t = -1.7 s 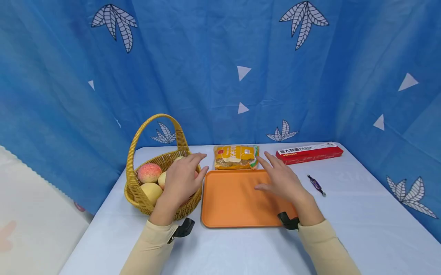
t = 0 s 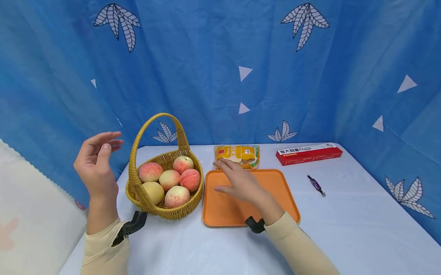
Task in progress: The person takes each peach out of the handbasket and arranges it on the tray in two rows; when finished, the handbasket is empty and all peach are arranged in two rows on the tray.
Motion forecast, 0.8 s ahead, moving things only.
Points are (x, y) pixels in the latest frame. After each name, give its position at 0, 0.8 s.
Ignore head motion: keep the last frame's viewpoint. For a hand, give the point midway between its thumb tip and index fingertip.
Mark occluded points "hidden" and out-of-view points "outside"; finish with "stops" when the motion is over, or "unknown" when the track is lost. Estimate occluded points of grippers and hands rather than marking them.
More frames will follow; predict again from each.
left hand: (105, 138) (103, 148)
right hand: (213, 178) (189, 177)

